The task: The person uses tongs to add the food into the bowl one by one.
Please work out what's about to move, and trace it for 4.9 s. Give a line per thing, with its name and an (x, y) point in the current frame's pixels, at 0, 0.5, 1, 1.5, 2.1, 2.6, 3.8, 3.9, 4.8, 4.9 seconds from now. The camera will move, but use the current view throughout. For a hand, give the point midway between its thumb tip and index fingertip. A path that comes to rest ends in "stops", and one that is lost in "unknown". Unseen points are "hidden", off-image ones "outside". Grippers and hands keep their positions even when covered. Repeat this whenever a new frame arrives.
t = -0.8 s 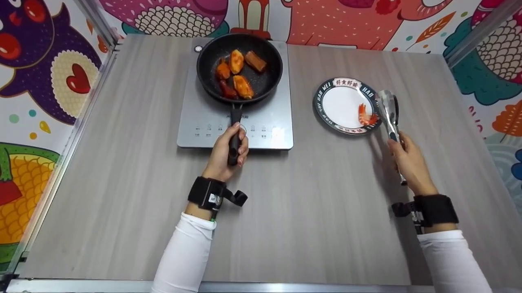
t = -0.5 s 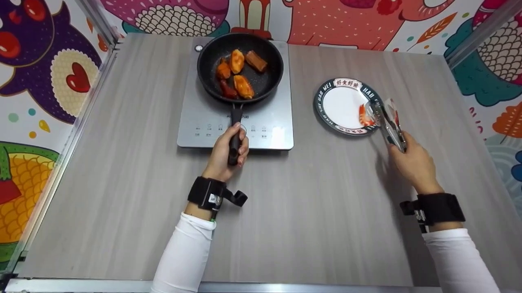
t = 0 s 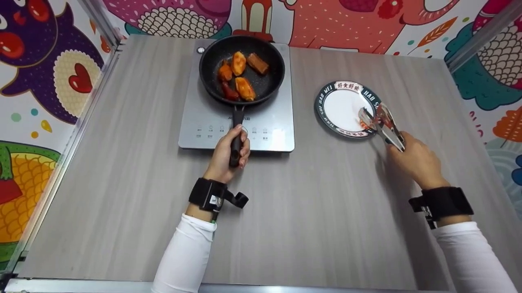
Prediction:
metal tongs: (394, 138) (388, 136) (386, 137) (383, 138) (379, 138) (377, 136) (364, 126) (360, 125) (314, 119) (312, 118)
red and white shrimp: (367, 122) (367, 122) (367, 122) (364, 117) (359, 115) (358, 113) (345, 95) (341, 92) (296, 81) (294, 80)
right hand: (394, 142) (388, 141) (385, 144) (385, 145) (378, 145) (378, 147) (363, 137) (358, 135) (312, 131) (309, 129)

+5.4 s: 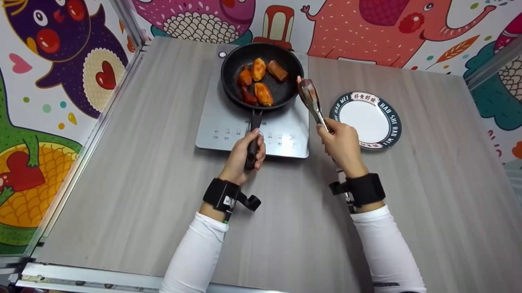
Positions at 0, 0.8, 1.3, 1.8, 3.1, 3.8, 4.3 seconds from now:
metal tongs: (322, 123) (321, 104) (305, 94) (297, 95) (308, 106) (343, 137) (339, 161)
red and white shrimp: (304, 86) (296, 80) (281, 80) (274, 83) (282, 89) stops
right hand: (318, 129) (321, 116) (306, 108) (297, 107) (305, 115) (338, 133) (337, 158)

